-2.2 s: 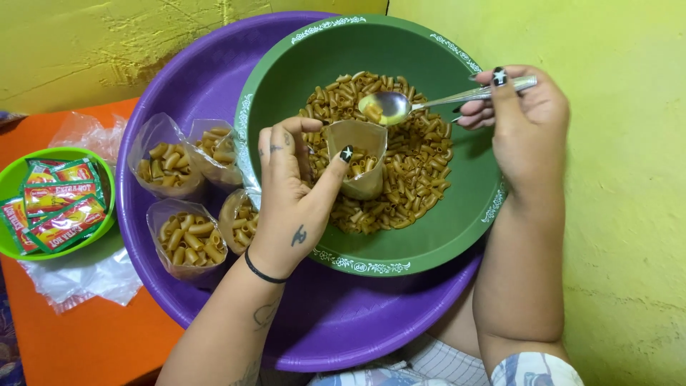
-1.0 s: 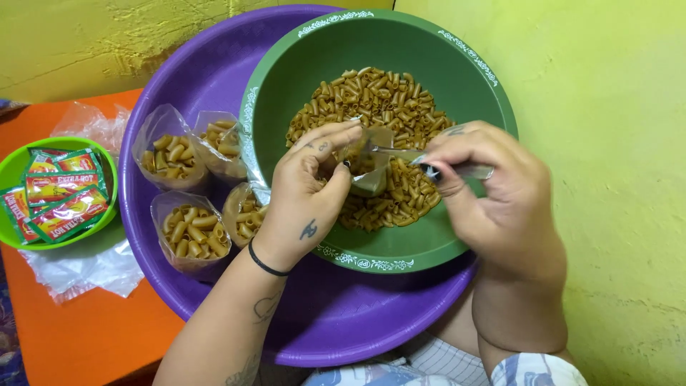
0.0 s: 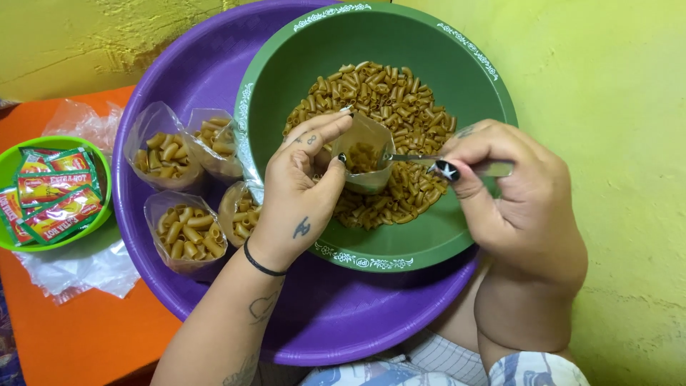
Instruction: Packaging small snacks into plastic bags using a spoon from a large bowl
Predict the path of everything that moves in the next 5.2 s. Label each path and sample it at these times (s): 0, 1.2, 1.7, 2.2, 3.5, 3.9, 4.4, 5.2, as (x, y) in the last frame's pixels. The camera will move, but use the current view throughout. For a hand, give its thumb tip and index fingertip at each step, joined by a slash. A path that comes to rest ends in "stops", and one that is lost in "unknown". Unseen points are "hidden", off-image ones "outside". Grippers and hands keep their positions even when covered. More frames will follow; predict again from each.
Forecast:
metal spoon: (418, 159) (430, 110) (471, 88) (478, 113) (413, 177) (436, 162) (469, 106) (436, 119)
left hand: (338, 165)/(351, 121) (378, 178)/(370, 165) (347, 154)/(332, 116) (342, 163)/(340, 129) (340, 170)/(359, 127) (341, 168)/(358, 124) (375, 180)/(373, 171) (360, 164)/(355, 132)
right hand: (441, 168)/(444, 167) (471, 90)/(458, 93) (546, 63)/(539, 60) (554, 134)/(546, 111) (428, 194)/(425, 192) (462, 174)/(458, 171) (508, 86)/(499, 77) (466, 100)/(457, 103)

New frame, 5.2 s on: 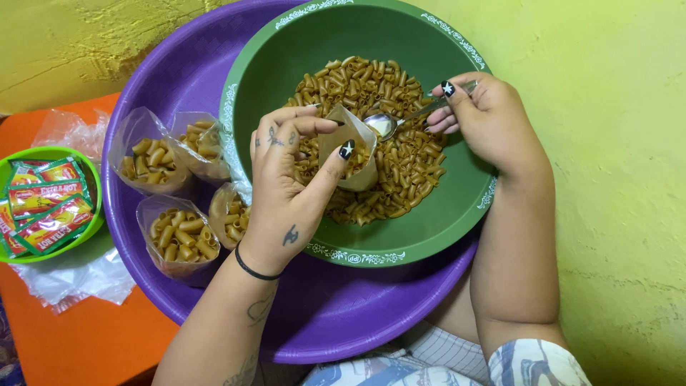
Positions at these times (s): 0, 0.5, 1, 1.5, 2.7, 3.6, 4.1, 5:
metal spoon: (420, 110) (450, 83) (435, 122) (393, 170) (395, 162) (371, 153) (372, 155) (455, 110)
left hand: (340, 160)/(334, 128) (326, 157)/(313, 122) (322, 163)/(328, 141) (318, 167)/(337, 125) (322, 168)/(334, 122) (323, 165)/(329, 118) (320, 164)/(328, 117) (352, 165)/(351, 152)
right hand: (449, 90)/(441, 94) (516, 51)/(509, 50) (491, 143)/(479, 126) (426, 183)/(415, 175) (428, 171)/(420, 160) (398, 154)/(392, 152) (396, 151)/(388, 151) (494, 76)/(488, 69)

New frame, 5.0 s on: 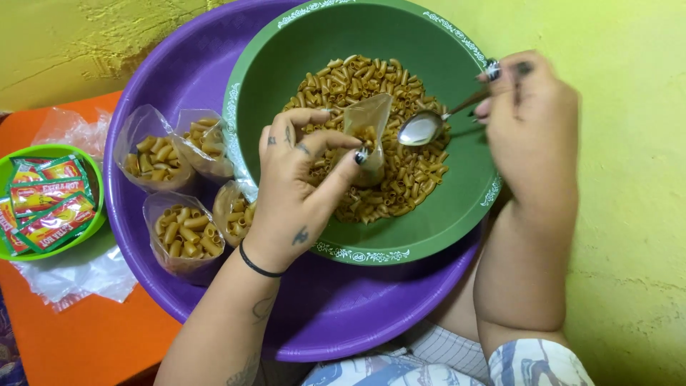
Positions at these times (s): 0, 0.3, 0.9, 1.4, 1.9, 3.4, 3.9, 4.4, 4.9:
metal spoon: (459, 108) (432, 111) (468, 87) (432, 109) (452, 91) (381, 166) (407, 172) (400, 152) (404, 173)
clear plastic bag of macaroni snacks: (366, 142) (366, 143) (367, 149) (367, 145) (365, 148) (357, 157) (364, 158) (359, 153) (356, 157)
left hand: (357, 160)/(356, 148) (347, 164)/(354, 128) (342, 156)/(347, 121) (349, 162)/(349, 146) (340, 153)/(347, 122) (324, 162)/(343, 126) (340, 167)/(353, 150) (329, 172)/(349, 130) (372, 194)/(352, 172)
right hand: (498, 75)/(492, 67) (462, 84)/(451, 86) (553, 66)/(558, 58) (462, 84)/(455, 79) (506, 54)/(506, 57) (393, 187)/(400, 181) (423, 189)/(423, 186) (410, 170)/(415, 163) (428, 181)/(428, 180)

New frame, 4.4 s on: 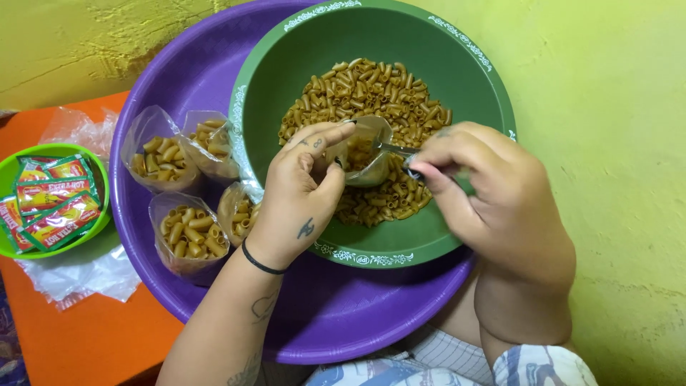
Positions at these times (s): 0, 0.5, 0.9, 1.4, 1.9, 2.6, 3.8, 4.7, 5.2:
metal spoon: (405, 151) (408, 172) (410, 154) (398, 163) (489, 80) (478, 94) (398, 145) (399, 161) (405, 150)
left hand: (334, 170)/(354, 130) (376, 193)/(357, 171) (372, 186)/(369, 178) (349, 169)/(334, 136) (369, 174)/(347, 133) (353, 160)/(344, 128) (337, 154)/(333, 127) (357, 164)/(347, 144) (365, 183)/(362, 171)
right hand: (415, 169)/(419, 162) (432, 181)/(433, 180) (421, 159)/(424, 162) (421, 179)/(419, 175) (531, 65)/(527, 59) (538, 62)/(527, 61) (422, 155)/(421, 151) (422, 168)/(419, 161) (434, 159)/(435, 150)

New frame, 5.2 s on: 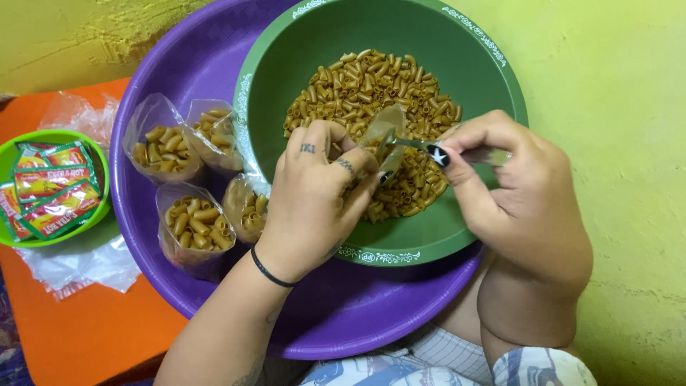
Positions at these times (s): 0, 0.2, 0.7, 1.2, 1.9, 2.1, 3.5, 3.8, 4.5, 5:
metal spoon: (418, 145) (414, 140) (397, 141) (479, 105) (352, 150) stops
clear plastic bag of macaroni snacks: (384, 142) (383, 137) (373, 137) (348, 130) stops
clear plastic bag of macaroni snacks: (196, 226) (196, 226) (196, 226) (196, 226) (146, 216) (69, 222) stops
clear plastic bag of macaroni snacks: (247, 208) (247, 208) (247, 208) (247, 208) (247, 208) (235, 196) (216, 213) (212, 212) (218, 216) (221, 213)
left hand: (372, 178)/(370, 165) (374, 172)/(371, 165) (375, 168)/(369, 168) (313, 151)/(318, 136) (230, 219)/(224, 201) (231, 214)/(221, 201) (186, 217)/(180, 229) (183, 213)/(178, 226) (202, 218)/(191, 226) (214, 223)/(214, 222)
right hand: (446, 155)/(448, 146) (441, 151)/(436, 141) (433, 150)/(425, 139) (526, 66)/(523, 69) (338, 182)/(322, 161) (265, 180)/(278, 164) (247, 165)/(269, 173) (237, 179)/(259, 184) (253, 170)/(265, 171) (232, 161)/(232, 153)

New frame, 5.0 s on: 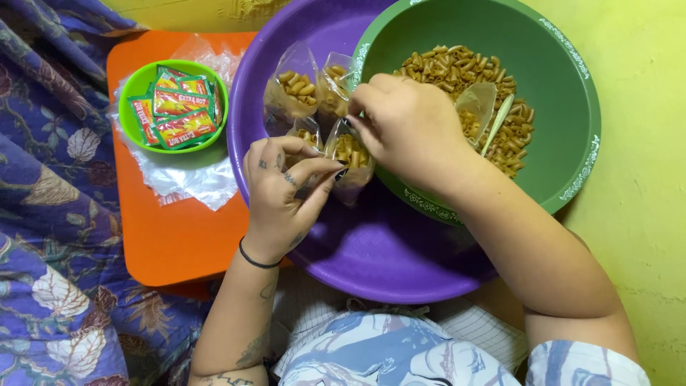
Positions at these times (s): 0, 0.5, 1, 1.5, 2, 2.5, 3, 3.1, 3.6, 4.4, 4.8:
clear plastic bag of macaroni snacks: (304, 137) (303, 152) (283, 150) (301, 144) (303, 156) (299, 165) (299, 151) (299, 150) (290, 149) (300, 156) (296, 159)
clear plastic bag of macaroni snacks: (349, 161) (351, 163) (339, 160) (347, 159) (348, 176) (348, 176) (348, 176) (348, 176) (339, 159) (357, 161) (352, 159)
left hand: (335, 168)/(339, 167) (321, 183)/(310, 159) (284, 176)/(279, 170) (320, 166)/(324, 167) (319, 174)/(328, 180) (323, 200)/(272, 146) (319, 189)/(277, 135) (318, 192)/(274, 136) (306, 184)/(271, 142) (316, 194)/(279, 148) (316, 195)/(280, 154)
right hand: (357, 121)/(362, 114) (349, 122)/(340, 118) (336, 113)/(336, 113) (339, 116)/(335, 113) (319, 124)/(324, 117) (317, 124)/(322, 127) (324, 109)/(328, 105) (327, 114)/(328, 97) (341, 169)/(336, 160) (375, 245)/(383, 224) (328, 195)/(344, 173)

